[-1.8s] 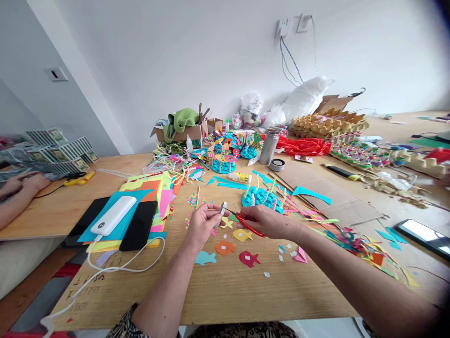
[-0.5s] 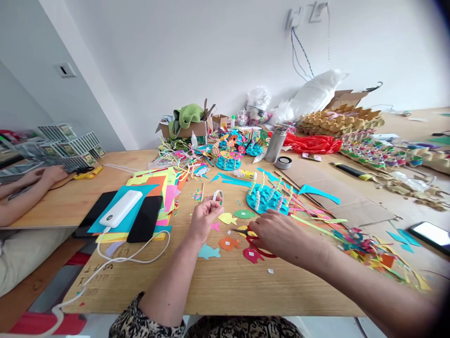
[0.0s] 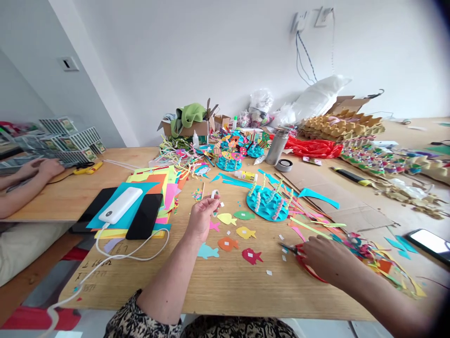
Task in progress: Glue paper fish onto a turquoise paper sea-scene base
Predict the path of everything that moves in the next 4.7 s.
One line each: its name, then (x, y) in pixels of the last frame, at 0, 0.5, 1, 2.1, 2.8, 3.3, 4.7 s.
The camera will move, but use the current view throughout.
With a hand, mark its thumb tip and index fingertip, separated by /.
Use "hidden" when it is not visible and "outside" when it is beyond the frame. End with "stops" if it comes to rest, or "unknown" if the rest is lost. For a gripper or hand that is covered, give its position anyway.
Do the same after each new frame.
red-handled scissors: (302, 257) (318, 250) stops
white tape roll: (214, 197) (215, 196) (211, 196) (200, 193) (201, 193) (202, 194) (219, 197)
left hand: (221, 201)/(219, 206) (216, 198)/(220, 204) (218, 200)/(223, 205) (207, 199)/(205, 190) (209, 200)/(206, 191) (210, 199)/(207, 192) (223, 202)/(219, 197)
right hand: (310, 254)/(309, 260) (227, 207)/(229, 210) (225, 206)/(228, 211) (230, 217)/(228, 219) (228, 216)/(227, 218) (228, 217)/(227, 213) (225, 194)/(223, 198)

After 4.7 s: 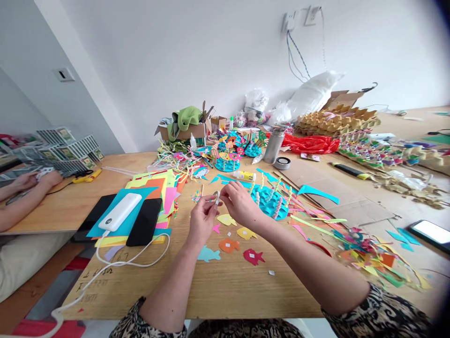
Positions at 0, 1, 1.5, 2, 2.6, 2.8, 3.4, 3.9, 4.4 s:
red-handled scissors: (319, 247) (308, 254) (299, 230) (237, 212) (235, 217) stops
right hand: (223, 195)/(221, 200) (315, 256)/(311, 260) (298, 231)/(296, 232) (231, 213)/(235, 213) (230, 219)/(234, 222) stops

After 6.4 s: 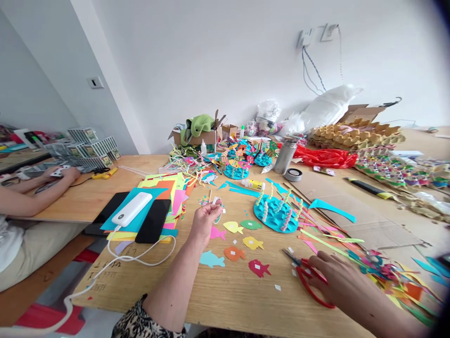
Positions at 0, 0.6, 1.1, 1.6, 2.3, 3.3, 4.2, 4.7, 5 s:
white tape roll: (217, 205) (218, 207) (218, 208) (202, 198) (193, 196) (195, 198) stops
left hand: (225, 208)/(222, 210) (223, 207)/(221, 211) (224, 207)/(221, 210) (208, 197)/(211, 204) (200, 194)/(202, 200) (203, 197)/(204, 199) stops

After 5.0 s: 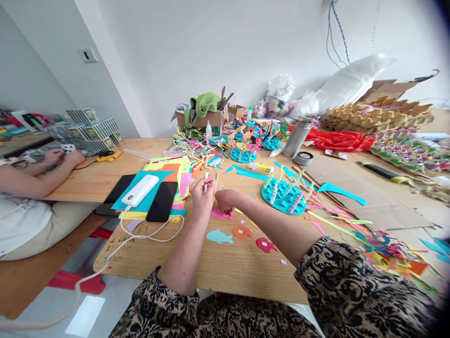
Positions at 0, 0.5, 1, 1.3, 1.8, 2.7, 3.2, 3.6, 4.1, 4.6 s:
red-handled scissors: (329, 244) (329, 244) (329, 244) (329, 244) (329, 244) (329, 244) (320, 252) (325, 249) (274, 213) (253, 208)
white tape roll: (206, 180) (206, 180) (207, 180) (208, 179) (220, 183) (244, 193) (240, 190) stops
left hand: (214, 181)/(215, 181) (214, 181)/(214, 181) (215, 182)/(215, 182) (216, 181)/(216, 182) (223, 184)/(218, 182) (246, 198)/(241, 196) (241, 195)/(235, 193) (241, 195)/(234, 193) (238, 192)/(232, 192) (237, 192)/(232, 192)

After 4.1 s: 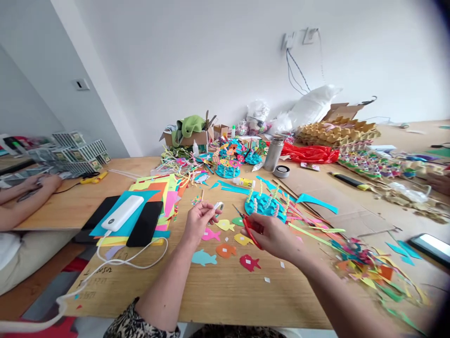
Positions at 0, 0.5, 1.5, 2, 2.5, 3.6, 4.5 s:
red-handled scissors: (249, 228) (232, 225) (231, 225) (231, 224) (232, 224) (236, 230) (301, 268)
white tape roll: (218, 208) (218, 208) (219, 209) (219, 209) (218, 208) (213, 207) (208, 210)
left hand: (217, 209)/(213, 209) (217, 209)/(213, 209) (218, 211)/(215, 210) (218, 211)/(214, 210) (220, 211)/(216, 210) (217, 214)/(217, 216) (207, 206)/(209, 208)
right hand: (241, 230)/(253, 234) (222, 225)/(236, 231) (221, 224)/(235, 232) (221, 224)/(235, 233) (227, 223)/(235, 230) (236, 227)/(240, 226) (300, 264)/(303, 261)

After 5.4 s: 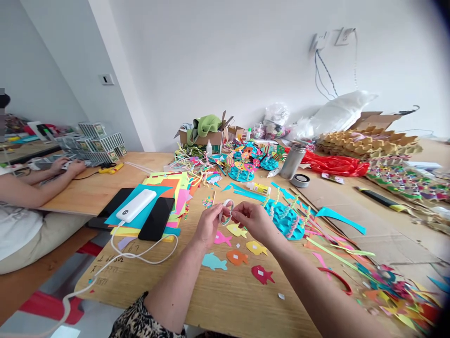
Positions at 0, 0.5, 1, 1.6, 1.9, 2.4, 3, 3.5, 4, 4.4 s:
white tape roll: (226, 210) (227, 205) (229, 210) (205, 185) (203, 187) (198, 192) stops
small white tape piece: (231, 212) (233, 212) hidden hidden hidden hidden hidden hidden hidden (210, 264)
left hand: (224, 204)/(229, 213) (227, 208)/(234, 213) (229, 210)/(225, 208) (203, 194)/(209, 186) (207, 201)/(210, 193) (197, 259)/(206, 254) (205, 288)/(217, 280) stops
right hand: (231, 212)/(234, 217) (232, 211)/(236, 217) (240, 211)/(242, 217) (250, 213)/(251, 219) (236, 229)/(238, 235) (216, 256)/(216, 261) (213, 257)/(212, 260) (211, 257)/(213, 259) (212, 262)/(210, 255) (213, 258)/(210, 254)

